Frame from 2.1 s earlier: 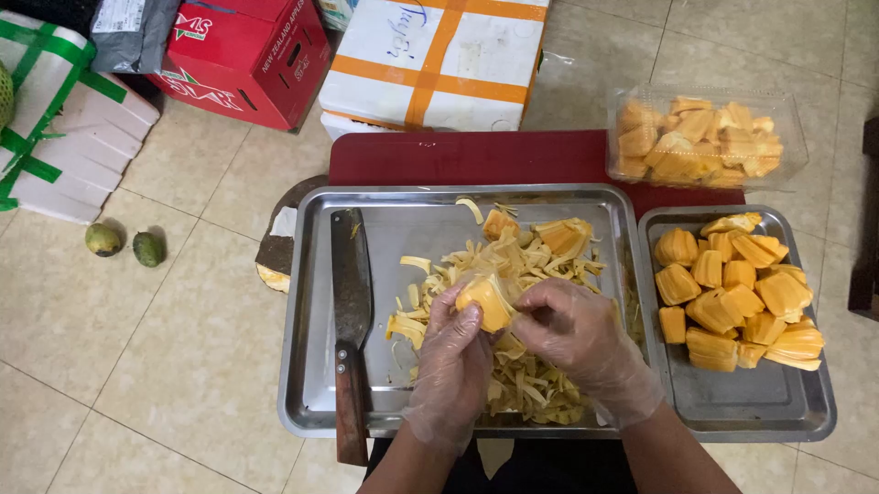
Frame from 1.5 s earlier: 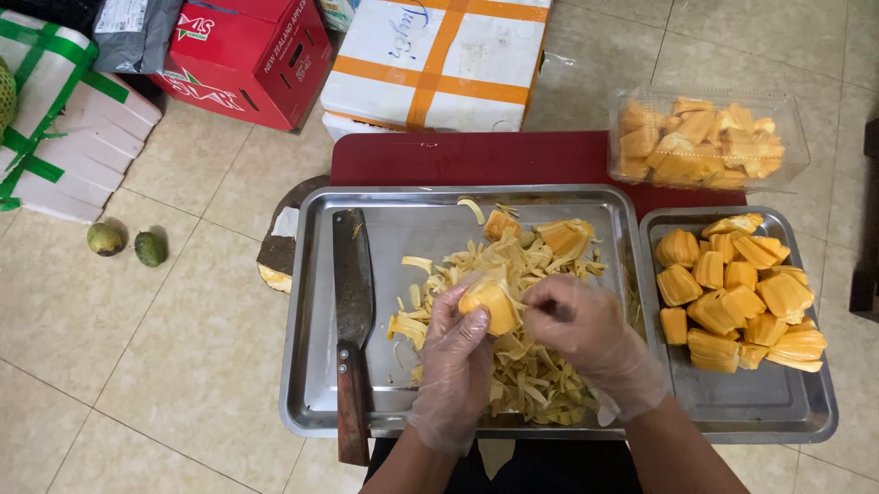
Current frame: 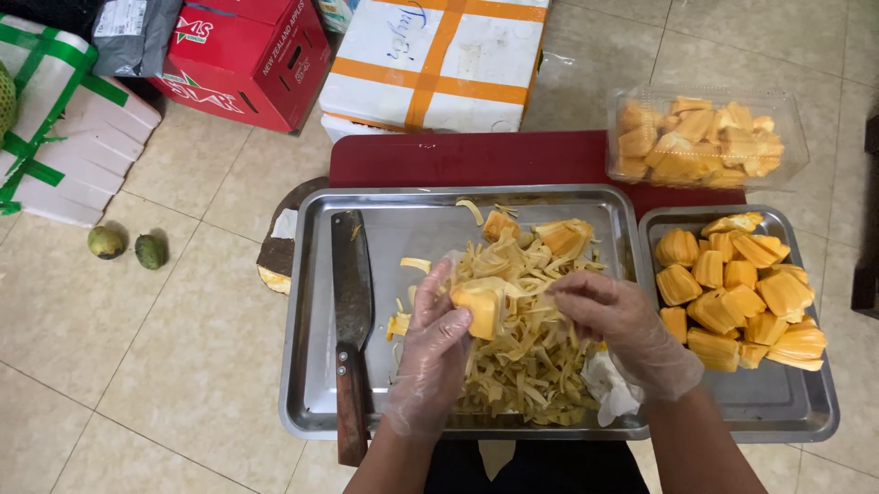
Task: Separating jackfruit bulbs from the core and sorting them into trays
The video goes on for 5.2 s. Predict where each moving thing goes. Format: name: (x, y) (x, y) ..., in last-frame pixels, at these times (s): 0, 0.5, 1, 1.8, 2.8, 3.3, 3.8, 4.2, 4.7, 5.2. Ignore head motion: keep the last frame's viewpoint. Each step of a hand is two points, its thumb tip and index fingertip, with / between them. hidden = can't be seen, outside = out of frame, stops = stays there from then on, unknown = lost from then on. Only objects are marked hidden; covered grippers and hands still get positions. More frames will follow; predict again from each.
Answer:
large yellow jackfruit bulb: (478, 307) (492, 309) (496, 315) (499, 319) (500, 319) (502, 321) (507, 327) (511, 313) (497, 305) (506, 313)
left hand: (467, 314)/(449, 263) (489, 323)/(478, 276) (495, 332)/(488, 285) (500, 332)/(493, 287) (504, 331)/(496, 288) (490, 329)/(490, 282) (484, 321)/(492, 292) (518, 326)/(509, 288) (500, 316)/(486, 294) (516, 323)/(502, 302)
right hand: (557, 299)/(549, 297) (527, 317)/(522, 290) (528, 323)/(517, 301) (527, 325)/(515, 308) (534, 325)/(515, 308) (525, 328)/(514, 308) (546, 326)/(524, 301) (539, 303)/(526, 299) (505, 324)/(505, 278) (537, 330)/(511, 281)

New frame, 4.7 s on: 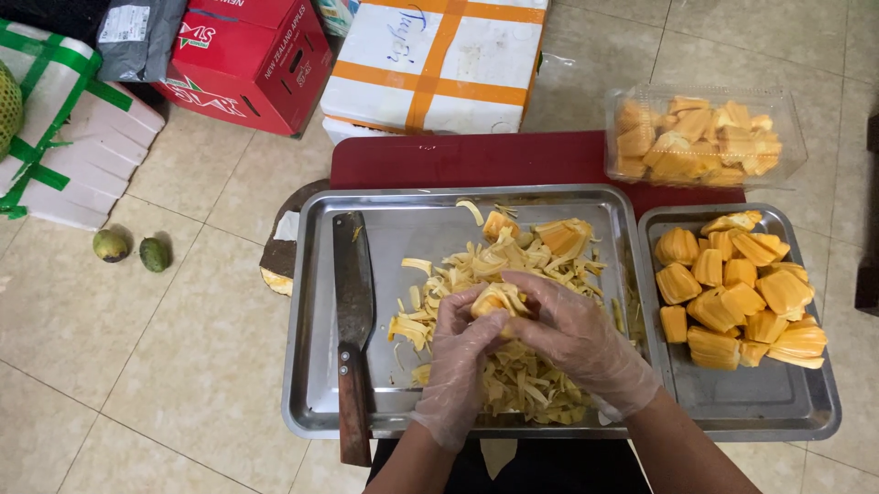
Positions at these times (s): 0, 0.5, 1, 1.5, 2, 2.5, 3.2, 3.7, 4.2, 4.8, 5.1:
large yellow jackfruit bulb: (496, 305) (505, 312) (509, 323) (503, 335) (469, 301) (424, 281) (459, 300) (459, 293) (550, 343) (749, 274) (742, 283)
left hand: (499, 316)/(485, 294) (515, 323)/(501, 302) (509, 315)/(511, 303) (502, 318)/(504, 313) (450, 288)/(472, 281) (398, 281)/(412, 258) (471, 332)/(463, 278) (473, 322)/(462, 272) (570, 370)/(542, 299) (520, 333)/(471, 257) (447, 305)/(396, 247)
right hand: (504, 324)/(504, 278) (536, 329)/(509, 281) (527, 341)/(505, 293) (552, 312)/(528, 281) (550, 314)/(548, 295) (563, 301)/(559, 285) (574, 283)/(572, 281) (553, 306)/(539, 259) (545, 389)/(545, 307) (721, 281)/(769, 244) (707, 285)/(777, 246)

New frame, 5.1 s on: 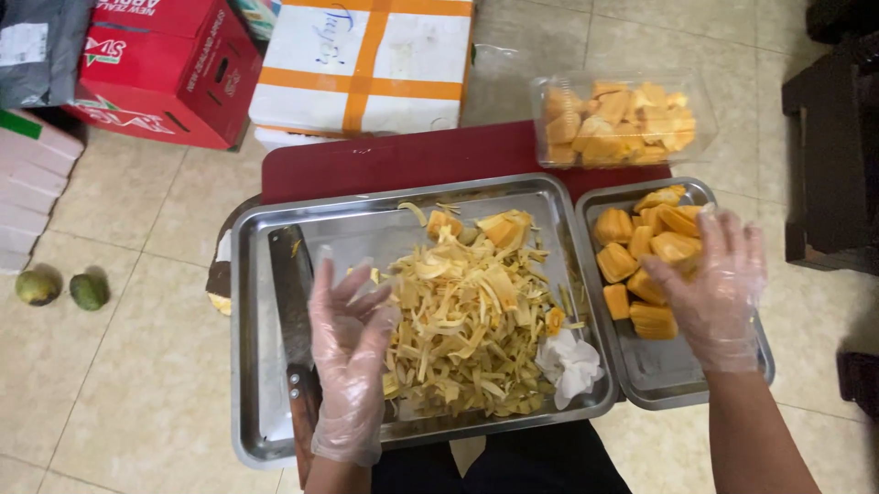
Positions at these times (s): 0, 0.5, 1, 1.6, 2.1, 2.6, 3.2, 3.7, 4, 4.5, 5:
small yellow jackfruit bulb: (442, 225) (442, 225) (440, 230) (447, 220) (432, 294) (450, 315) (453, 329) (454, 330) (452, 333) (458, 330) (457, 352)
left hand: (387, 315)/(328, 261) (341, 315)/(284, 276) (343, 316)/(300, 278) (412, 297)/(402, 267) (428, 303)/(421, 277) (439, 327)/(430, 291) (438, 321)/(435, 306) (436, 333)/(429, 296) (441, 337)/(435, 300) (468, 376)/(448, 314) (475, 383)/(458, 335)
right hand: (644, 261)/(703, 216) (515, 244)/(509, 238) (469, 222)/(424, 220) (449, 252)/(443, 197) (473, 298)/(464, 256) (469, 316)/(463, 302) (468, 313)/(471, 322) (476, 338)/(470, 320) (485, 335)/(476, 333) (500, 332)/(488, 287) (511, 296)/(503, 301)

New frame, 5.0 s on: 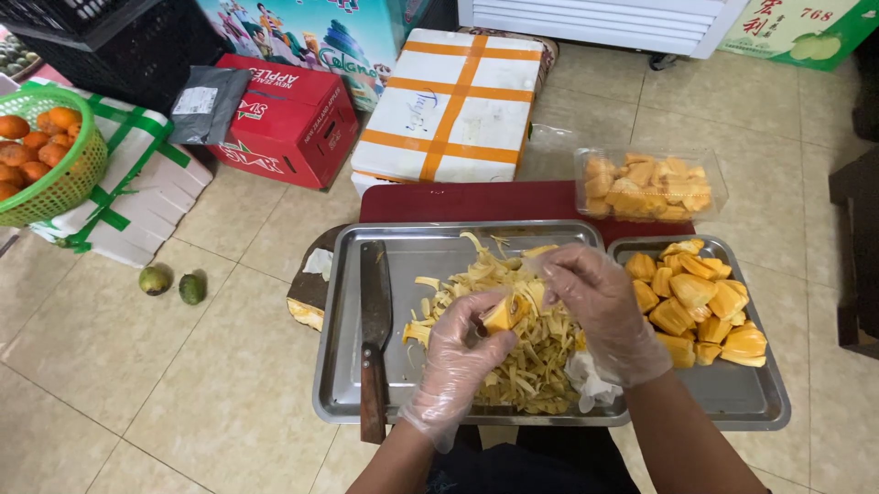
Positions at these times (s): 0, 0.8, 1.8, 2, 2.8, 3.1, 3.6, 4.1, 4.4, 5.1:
small yellow jackfruit bulb: (503, 313) (490, 300) (501, 319) (516, 339) (508, 337) (510, 325) (482, 304) (466, 301) (478, 306) (475, 300)
left hand: (514, 336)/(505, 300) (493, 318)/(484, 281) (504, 332)/(501, 292) (520, 346)/(506, 287) (506, 352)/(485, 250) (512, 349)/(477, 250) (477, 321)/(481, 288) (450, 299)/(455, 281) (465, 292)/(477, 281) (461, 289)/(462, 278)
right hand: (545, 270)/(539, 275) (511, 314)/(510, 299) (533, 303)/(533, 313) (533, 285)/(532, 290) (515, 325)/(516, 326) (525, 301)/(527, 308) (530, 275)/(526, 263) (549, 256)/(545, 247) (502, 288)/(486, 278) (514, 287)/(506, 280)

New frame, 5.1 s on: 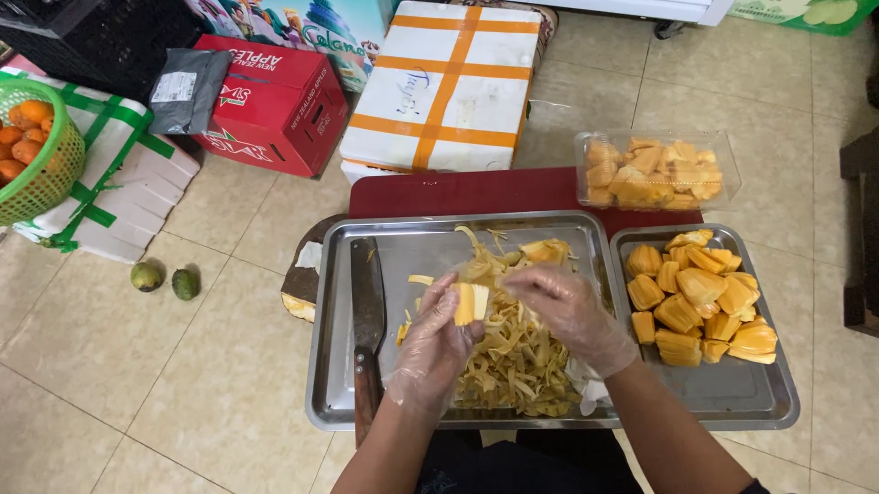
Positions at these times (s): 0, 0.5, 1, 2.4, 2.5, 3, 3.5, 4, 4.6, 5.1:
small yellow jackfruit bulb: (470, 303) (479, 304) (478, 304) (465, 331) (463, 324) (443, 291) (449, 286) (480, 298) (572, 312) (718, 313)
left hand: (455, 293)/(456, 279) (465, 288)/(457, 292) (470, 295)/(459, 295) (452, 307)/(480, 266) (442, 304)/(465, 265) (428, 287)/(454, 260) (433, 284)/(454, 268) (463, 289)/(458, 281) (525, 305)/(492, 268) (514, 313)/(502, 288)
right hand: (511, 291)/(502, 284) (489, 309)/(491, 295) (498, 308)/(497, 305) (527, 272)/(529, 276) (527, 280)/(530, 283) (526, 283)/(512, 279) (512, 281)/(532, 298) (529, 312)/(517, 230) (562, 325)/(569, 263) (707, 326)/(743, 274)

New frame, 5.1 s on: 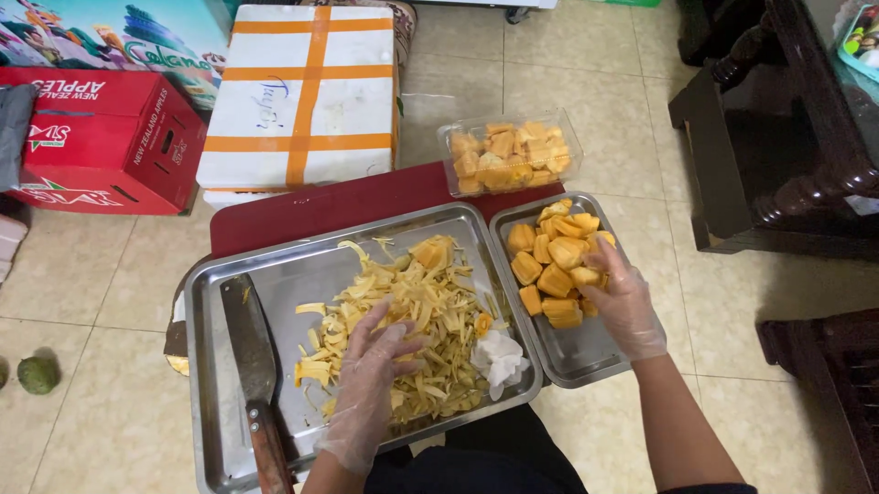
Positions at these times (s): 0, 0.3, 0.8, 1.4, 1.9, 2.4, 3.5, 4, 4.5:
jackfruit bulb with pale fibres: (431, 252) (431, 252) (431, 252) (426, 256) (440, 229) (458, 229) (483, 252) (467, 262) (387, 308)
left hand: (399, 327)/(388, 301) (392, 326)/(386, 302) (388, 331)/(402, 340) (330, 337)/(337, 319) (335, 322)/(334, 305) (337, 305)/(336, 305) (370, 309)/(375, 291) (296, 300)/(282, 285) (415, 334)/(370, 283)
right hand: (583, 286)/(600, 235) (600, 286)/(615, 241) (623, 254)/(631, 224) (439, 256)/(430, 231) (447, 227)/(454, 211) (474, 230)/(476, 211) (508, 245)/(500, 234) (494, 255)/(485, 243) (413, 313)/(415, 291)

